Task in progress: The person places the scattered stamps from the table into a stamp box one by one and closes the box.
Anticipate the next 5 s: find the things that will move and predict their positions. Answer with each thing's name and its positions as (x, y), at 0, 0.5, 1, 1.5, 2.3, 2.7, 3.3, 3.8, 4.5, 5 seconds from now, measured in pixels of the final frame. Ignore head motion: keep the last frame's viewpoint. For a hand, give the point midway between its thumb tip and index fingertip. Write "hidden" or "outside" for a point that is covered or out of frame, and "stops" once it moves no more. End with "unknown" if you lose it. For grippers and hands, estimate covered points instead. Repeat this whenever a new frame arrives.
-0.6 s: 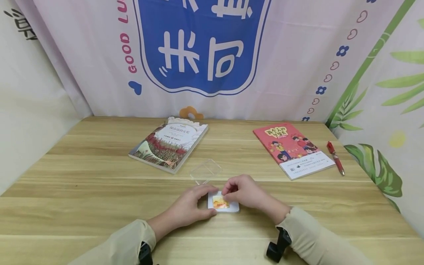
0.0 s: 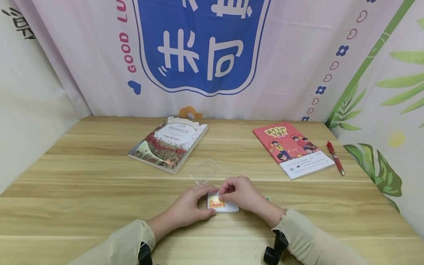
green stamp: (267, 205) (267, 205) (267, 205) (267, 205) (267, 203) (267, 203) (267, 204) (266, 203) (251, 199) (241, 199)
right hand: (214, 196) (215, 192) (237, 182) (253, 186) (260, 197) (260, 198) (261, 200) (260, 198) (247, 194) (236, 196)

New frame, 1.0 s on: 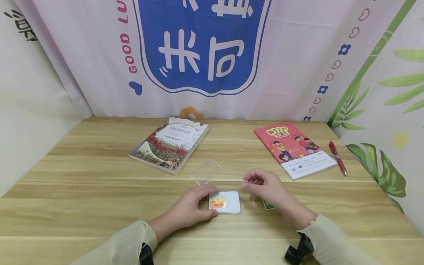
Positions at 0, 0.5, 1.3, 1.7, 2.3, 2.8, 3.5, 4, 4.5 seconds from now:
green stamp: (268, 205) (268, 205) (268, 204) (269, 204) (269, 204) (267, 204) (253, 200) (242, 200) (234, 202)
right hand: (238, 183) (255, 186) (261, 197) (262, 199) (262, 200) (261, 199) (248, 195) (238, 196) (229, 197)

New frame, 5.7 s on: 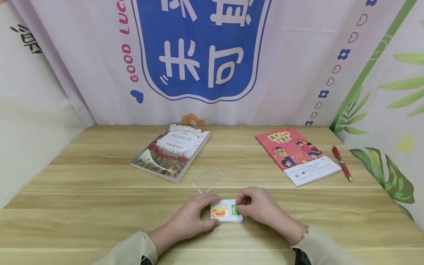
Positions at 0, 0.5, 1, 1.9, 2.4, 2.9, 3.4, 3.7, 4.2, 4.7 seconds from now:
clear plastic box lid: (208, 180) (208, 180) (208, 180) (207, 180) (208, 182) (213, 180) (218, 179) (222, 185) (227, 198) (227, 208)
left hand: (215, 210) (201, 181) (200, 177) (199, 182) (200, 185) (200, 182) (203, 181) (205, 184) (211, 196) (214, 208)
right hand: (230, 206) (228, 173) (212, 170) (206, 176) (210, 179) (213, 177) (219, 176) (224, 181) (228, 195) (229, 207)

